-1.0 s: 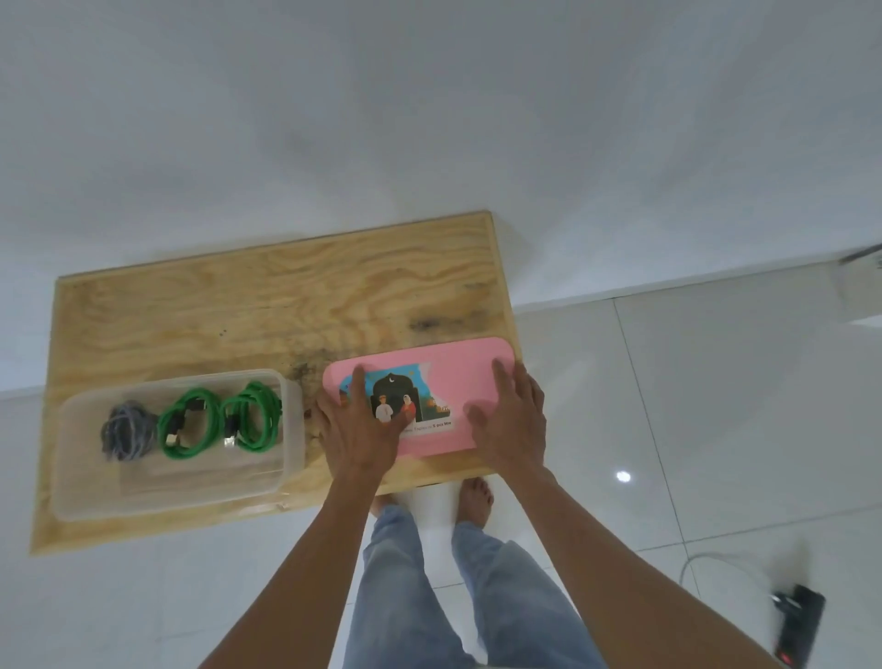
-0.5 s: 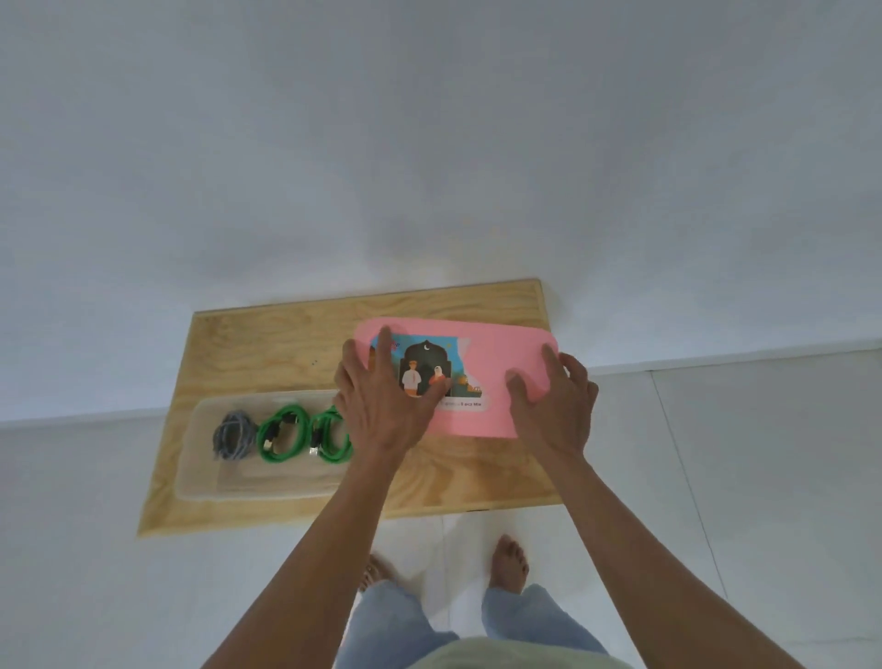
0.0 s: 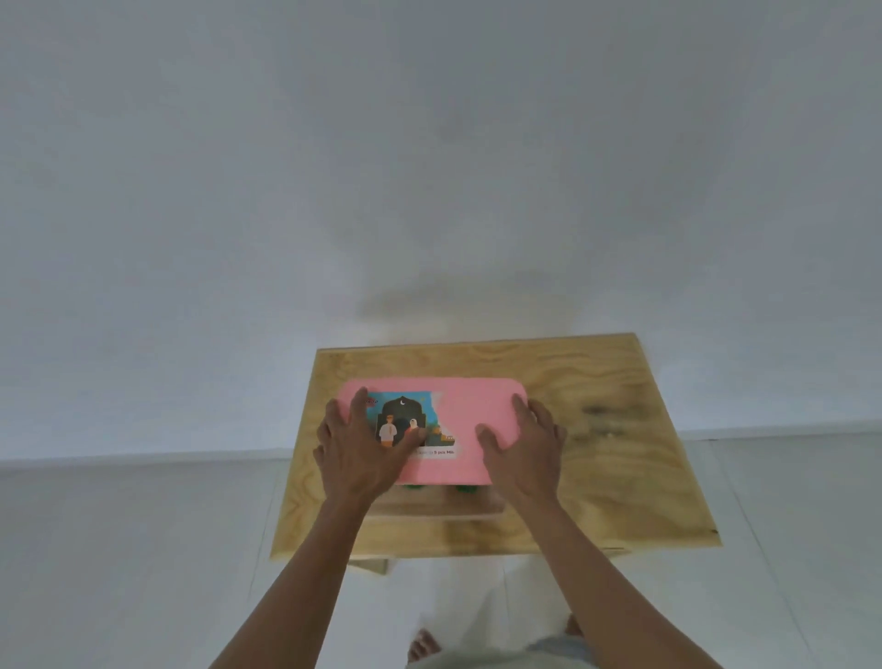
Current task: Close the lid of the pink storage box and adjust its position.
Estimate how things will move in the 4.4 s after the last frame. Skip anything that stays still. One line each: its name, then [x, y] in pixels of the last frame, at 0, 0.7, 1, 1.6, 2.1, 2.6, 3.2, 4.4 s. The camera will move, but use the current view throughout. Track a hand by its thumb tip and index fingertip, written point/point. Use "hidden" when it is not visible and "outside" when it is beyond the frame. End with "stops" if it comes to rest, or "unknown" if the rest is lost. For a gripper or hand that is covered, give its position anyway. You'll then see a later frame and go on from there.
pink lid with picture sticker: [431, 430] [421, 462] [418, 466] [422, 467] [424, 465] [423, 464] [422, 464] [436, 354]
clear plastic storage box: [430, 494] hidden hidden hidden hidden hidden hidden [439, 394]
left hand: [429, 426]/[365, 389] [408, 474]/[367, 432] [406, 478]/[362, 436] [405, 470]/[368, 425] [406, 468]/[369, 426] [407, 468]/[373, 430] [404, 471]/[366, 446] [420, 354]/[389, 344]
right hand: [486, 427]/[522, 396] [467, 464]/[505, 431] [466, 470]/[504, 438] [457, 467]/[481, 426] [456, 461]/[480, 423] [452, 462]/[479, 428] [466, 468]/[495, 444] [471, 355]/[492, 340]

